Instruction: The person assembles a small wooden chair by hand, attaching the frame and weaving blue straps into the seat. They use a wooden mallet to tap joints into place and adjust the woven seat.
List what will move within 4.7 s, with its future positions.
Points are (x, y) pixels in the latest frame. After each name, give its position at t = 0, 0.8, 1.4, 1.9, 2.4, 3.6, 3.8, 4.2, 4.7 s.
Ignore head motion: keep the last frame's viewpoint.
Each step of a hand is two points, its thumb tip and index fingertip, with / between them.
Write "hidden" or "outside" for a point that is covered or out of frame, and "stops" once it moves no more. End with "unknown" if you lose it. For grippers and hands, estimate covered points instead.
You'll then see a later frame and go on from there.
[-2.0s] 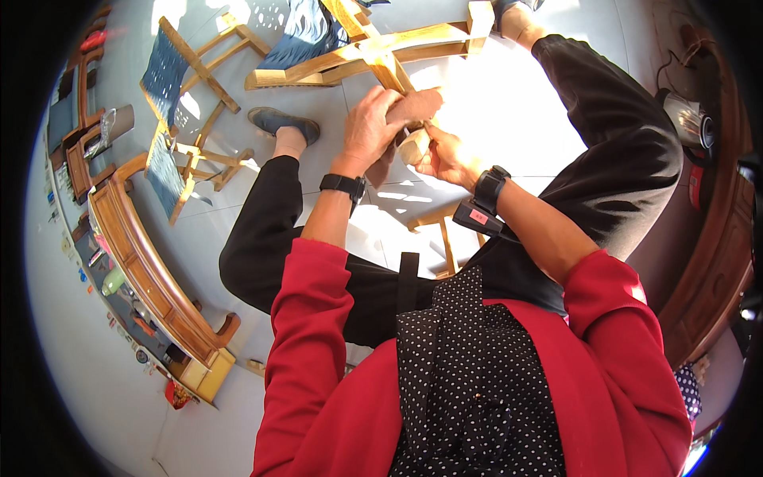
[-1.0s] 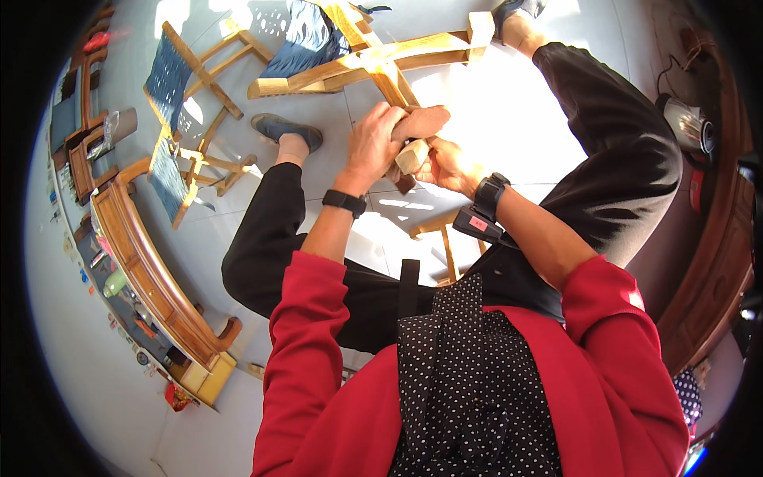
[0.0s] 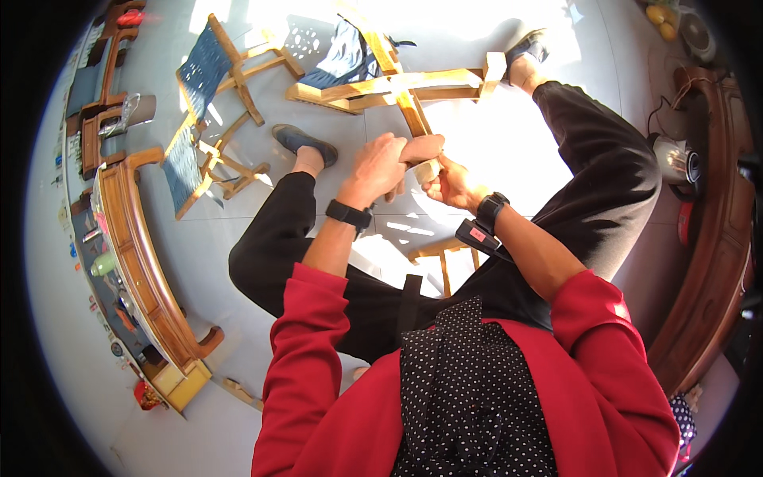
wooden folding stool with blue woven seat: (387, 81) (400, 72) (398, 74) (381, 88) (385, 85) stops
brown cloth: (417, 150) (362, 190) (352, 189) (359, 174) (373, 160) (429, 154) (411, 155) (428, 159) (424, 165)
left hand: (403, 165)/(399, 150) (360, 203)/(350, 190) (352, 199)/(342, 191) (360, 182)/(348, 174) (371, 168)/(354, 159) (432, 154)/(408, 144) (408, 138)/(394, 139) (428, 149)/(408, 141) (430, 167)/(406, 151)
right hand: (436, 154)/(422, 165) (430, 159)/(441, 132) (454, 170)/(463, 140) (465, 119)/(473, 100) (471, 174)/(472, 147) (428, 169)/(421, 151) (427, 164)/(424, 146) (424, 165)/(423, 154) (417, 164)/(415, 150)

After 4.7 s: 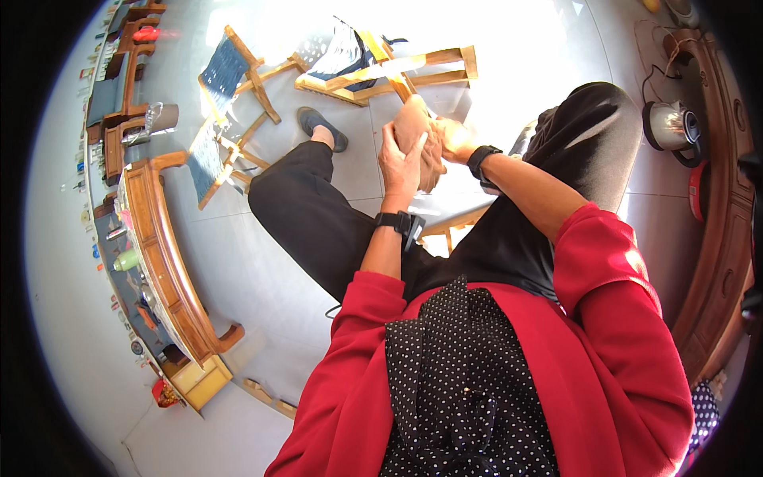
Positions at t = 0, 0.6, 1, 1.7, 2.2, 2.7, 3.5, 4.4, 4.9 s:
wooden folding stool with blue woven seat: (381, 68) (382, 67) (378, 68) (383, 68) (373, 50) (411, 61) (436, 83) (437, 91) (440, 91)
brown cloth: (417, 134) (418, 133) (419, 123) (415, 171) (411, 167) (417, 168) (384, 143) (361, 154) (419, 119)
left hand: (422, 135)/(401, 123) (417, 130)/(397, 122) (421, 127)/(398, 121) (405, 156)/(401, 154) (400, 157)/(396, 157) (407, 149)/(396, 151) (394, 141)/(374, 136) (357, 143)/(344, 139) (418, 124)/(405, 97)
right hand: (417, 141)/(415, 130) (424, 146)/(421, 126) (424, 144)/(421, 128) (429, 147)/(422, 126) (402, 115)/(406, 97) (448, 57)/(443, 67) (476, 60)/(479, 75) (464, 46)/(465, 46) (460, 58)/(448, 49)

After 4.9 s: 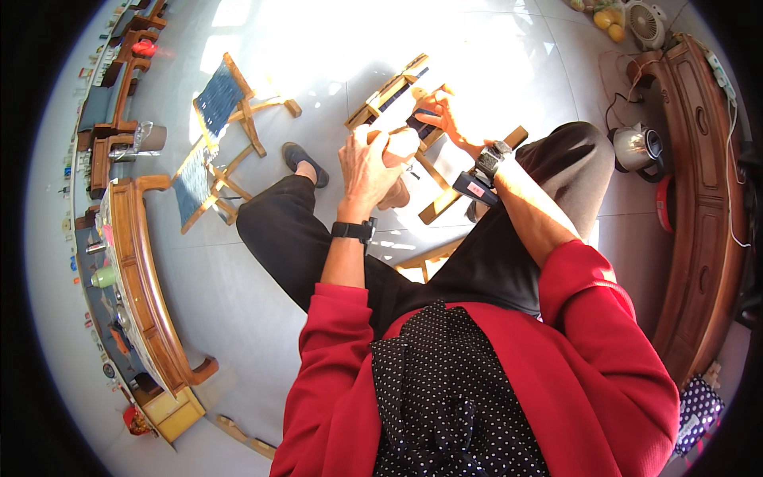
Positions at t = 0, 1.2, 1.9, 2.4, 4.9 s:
wooden folding stool with blue woven seat: (420, 129) (410, 132) (412, 131) (434, 144) (432, 155)
brown cloth: (399, 155) (363, 150) (366, 153) (437, 206) (432, 179)
left hand: (399, 159)/(388, 134) (367, 152)/(346, 132) (376, 160)/(351, 140) (437, 226)/(428, 194) (434, 188)/(426, 174)
right hand: (438, 98)/(428, 91) (440, 142)/(435, 151) (444, 140)/(438, 146) (442, 119)/(441, 109) (483, 163)/(475, 116)

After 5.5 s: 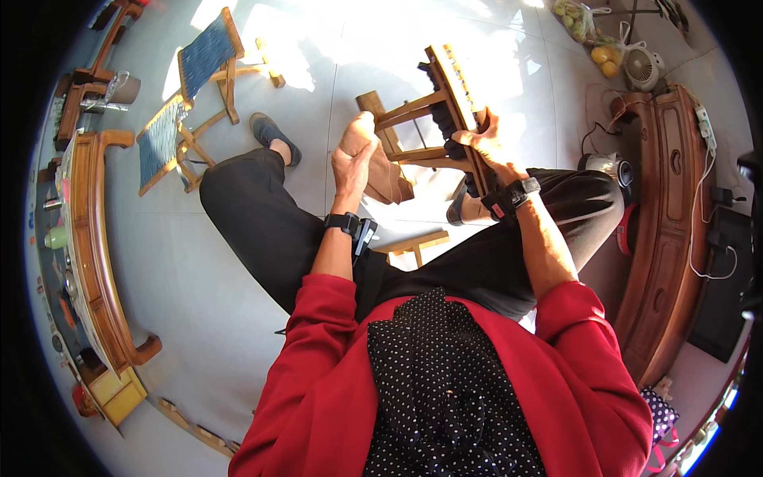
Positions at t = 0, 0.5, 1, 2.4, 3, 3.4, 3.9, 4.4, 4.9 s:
wooden folding stool with blue woven seat: (432, 129) (440, 114) (434, 134) (397, 143) (384, 146) (367, 141) (362, 137) (358, 144) (383, 133)
brown cloth: (376, 161) (338, 155) (335, 158) (382, 104) (377, 124) (355, 90) (368, 204) (318, 199) (339, 185)
left hand: (375, 140)/(367, 131) (332, 136)/(330, 136) (325, 137)/(324, 138) (402, 105)/(395, 88) (372, 133)/(359, 117) (353, 103)/(339, 83) (361, 222)/(353, 193) (314, 201)/(308, 184) (326, 171)/(327, 155)
right hand: (456, 134)/(469, 118) (463, 127)/(480, 120) (457, 132)/(463, 125) (374, 191)/(408, 138) (363, 193)/(402, 131) (369, 170)/(383, 129) (373, 160)/(385, 128) (372, 158)/(381, 130) (396, 153)/(407, 132)

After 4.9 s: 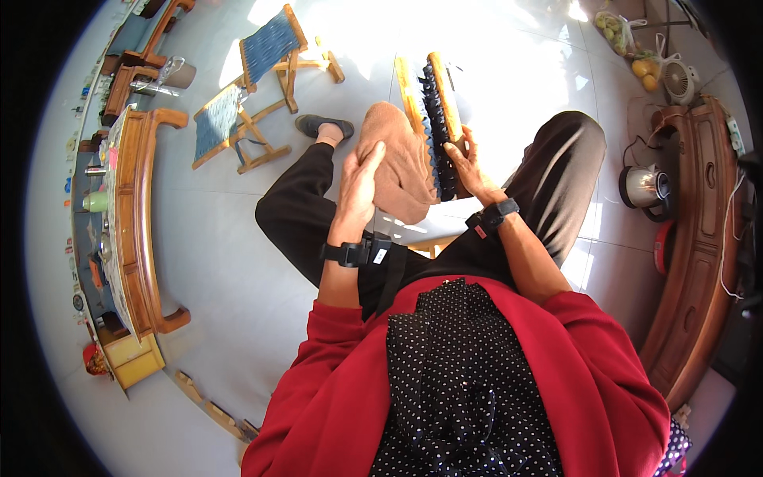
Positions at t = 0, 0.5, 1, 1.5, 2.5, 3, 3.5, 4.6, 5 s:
wooden folding stool with blue woven seat: (436, 125) (420, 120) (384, 146) stops
brown cloth: (396, 161) (462, 153) (479, 136) (418, 135) (407, 76) (444, 59) (412, 89) (463, 195) (416, 94)
left hand: (386, 146)/(386, 136) (456, 154)/(447, 134) (414, 143)/(403, 122) (412, 155)/(398, 136) (414, 148)/(399, 126) stops
right hand: (447, 144)/(457, 127) (495, 133)/(491, 129) (490, 131)/(481, 130) (428, 148)/(421, 124) (420, 85)/(416, 70) (442, 57)/(440, 61) (422, 100)/(417, 80) (475, 191)/(460, 178) (421, 101)/(416, 82)

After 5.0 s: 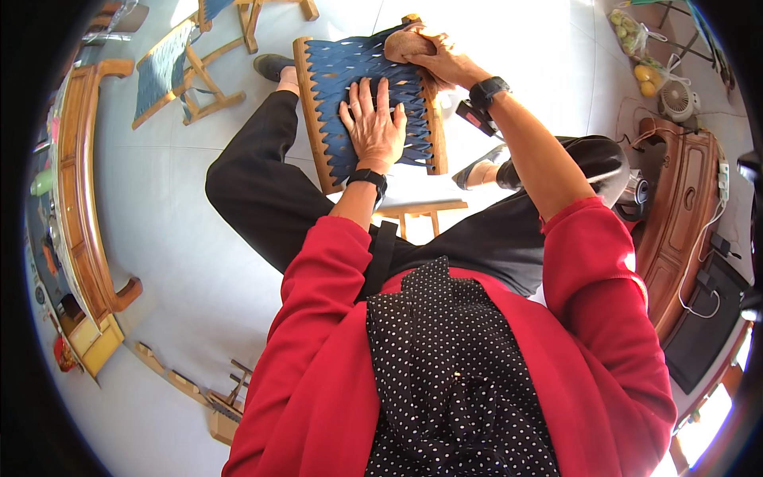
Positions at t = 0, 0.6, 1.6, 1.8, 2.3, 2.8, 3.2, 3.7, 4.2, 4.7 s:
wooden folding stool with blue woven seat: (370, 105) (370, 105) (370, 105) (370, 105) (370, 105) (392, 96) (440, 81) (444, 81) (443, 98) (449, 86)
brown cloth: (411, 48) (436, 176) (452, 178) (458, 135) (328, 162) (283, 165) (307, 147) (350, 155) (359, 157) (423, 33)
right hand: (415, 57)/(413, 34) (455, 185)/(431, 168) (470, 183)/(448, 162) (467, 134)/(463, 110) (375, 167)/(387, 145) (352, 151)/(354, 159) (461, 120)/(465, 129) (485, 110)/(478, 116) (494, 101)/(488, 111) (505, 84)/(481, 92)

